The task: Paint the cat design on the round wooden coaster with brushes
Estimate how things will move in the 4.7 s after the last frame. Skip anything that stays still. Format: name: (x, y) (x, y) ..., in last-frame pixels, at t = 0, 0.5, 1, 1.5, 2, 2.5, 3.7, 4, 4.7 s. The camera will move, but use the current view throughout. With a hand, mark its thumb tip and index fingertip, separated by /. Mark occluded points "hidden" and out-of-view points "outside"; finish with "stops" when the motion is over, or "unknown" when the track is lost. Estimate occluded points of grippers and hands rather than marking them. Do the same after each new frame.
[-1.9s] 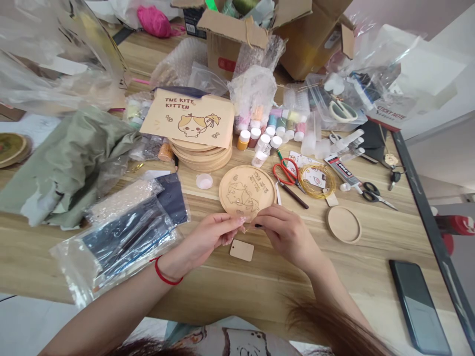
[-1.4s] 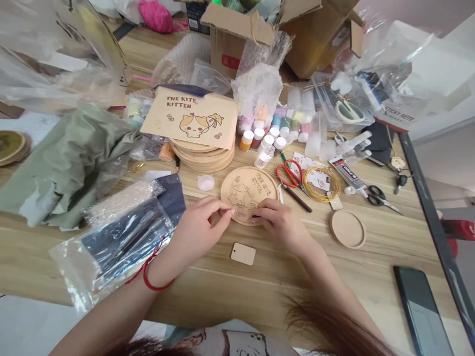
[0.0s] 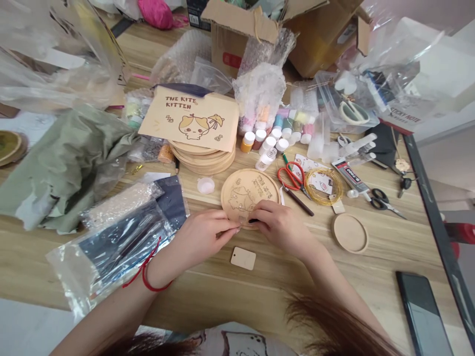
black tweezers: (255, 221) (271, 215) (286, 215) (287, 199) (306, 217) (283, 217) (283, 224) (280, 223) (277, 225)
left hand: (236, 230)/(243, 229) (237, 228)/(243, 226) (229, 209)/(219, 219) (244, 227)/(238, 230) (252, 234)/(251, 232) (247, 238)/(253, 231) (243, 234)/(250, 229) stops
right hand: (256, 220)/(250, 225) (265, 216)/(259, 215) (275, 209)/(279, 219) (284, 200)/(285, 200) (319, 197)/(303, 202) (278, 214)/(279, 215) (267, 220)/(272, 220) (267, 218)/(271, 221) (263, 219)/(268, 221)

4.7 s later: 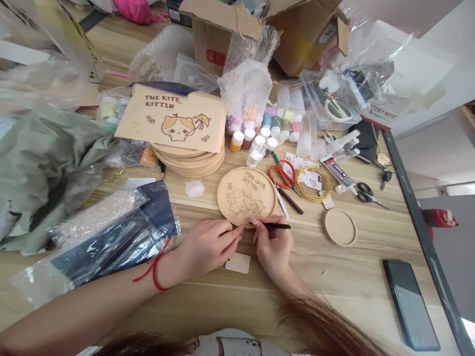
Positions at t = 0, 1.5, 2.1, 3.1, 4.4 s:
left hand: (237, 239)/(245, 231) (237, 239)/(244, 230) (236, 235)/(243, 226) (238, 227)/(241, 228) (239, 230)/(241, 233)

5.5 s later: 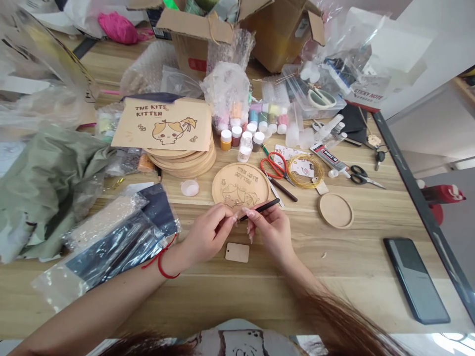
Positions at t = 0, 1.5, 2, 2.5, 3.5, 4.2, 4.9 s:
black tweezers: (260, 209) (260, 213) (261, 213) (273, 209) (260, 206) (265, 206) (265, 205)
left hand: (233, 219)/(233, 226) (237, 221)/(236, 233) (238, 219)/(238, 229) (234, 222)/(236, 222) (234, 226)/(241, 214) stops
right hand: (245, 209)/(252, 213) (245, 215)/(253, 220) (244, 215)/(253, 221) (258, 208)/(261, 211) (247, 207)/(251, 210) stops

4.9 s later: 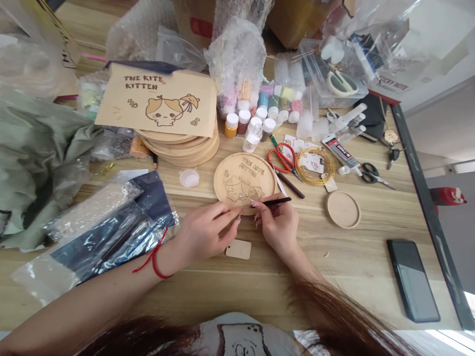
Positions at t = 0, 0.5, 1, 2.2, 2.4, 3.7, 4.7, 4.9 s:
right hand: (255, 202)/(260, 205) (256, 202)/(261, 205) (255, 202)/(260, 204) (262, 197)/(265, 197) (259, 197)/(262, 198) (252, 202)/(254, 204) stops

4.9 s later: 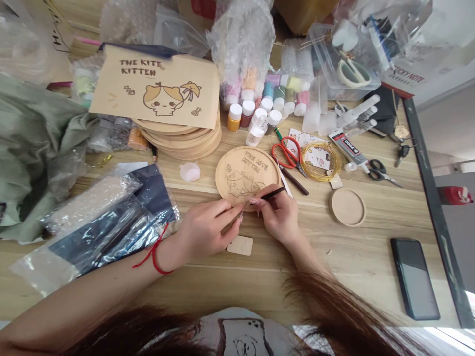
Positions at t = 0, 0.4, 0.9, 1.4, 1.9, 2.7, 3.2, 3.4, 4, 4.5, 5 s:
black tweezers: (268, 195) (268, 195) (270, 194) (288, 191) (277, 207) (261, 238) (272, 180) (267, 176) (264, 172) stops
small rectangular wooden tag: (240, 245) (240, 245) (240, 245) (240, 245) (240, 245) (245, 250) (260, 190) (255, 190) stops
right hand: (255, 199)/(257, 201) (255, 199)/(257, 201) (255, 198)/(257, 200) (268, 190)/(274, 193) (265, 201)/(264, 203) (253, 252)/(256, 248) (262, 189)/(262, 187) (256, 188)/(257, 184) (257, 187)/(260, 183) stops

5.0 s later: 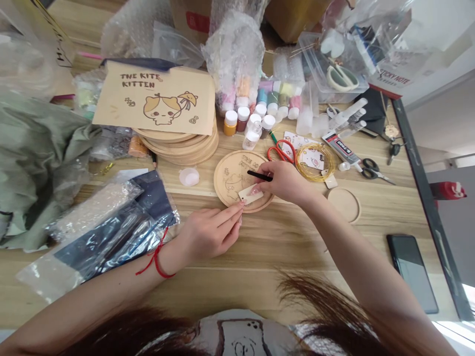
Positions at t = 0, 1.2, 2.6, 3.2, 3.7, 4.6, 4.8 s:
black tweezers: (259, 175) (292, 196) (270, 208) (270, 208) (267, 210) (276, 208) (272, 205)
left hand: (237, 224)/(248, 213) (243, 224)/(250, 199) (242, 222)/(249, 198) (242, 222)/(250, 199) (241, 222)/(248, 199) (244, 220)/(251, 198) (243, 219)/(248, 194)
right hand: (255, 188)/(259, 185) (300, 174)/(285, 190) (260, 207)/(263, 208) (259, 206)/(261, 207) (259, 206)/(259, 209) (265, 202)/(269, 205) (262, 201)/(265, 204)

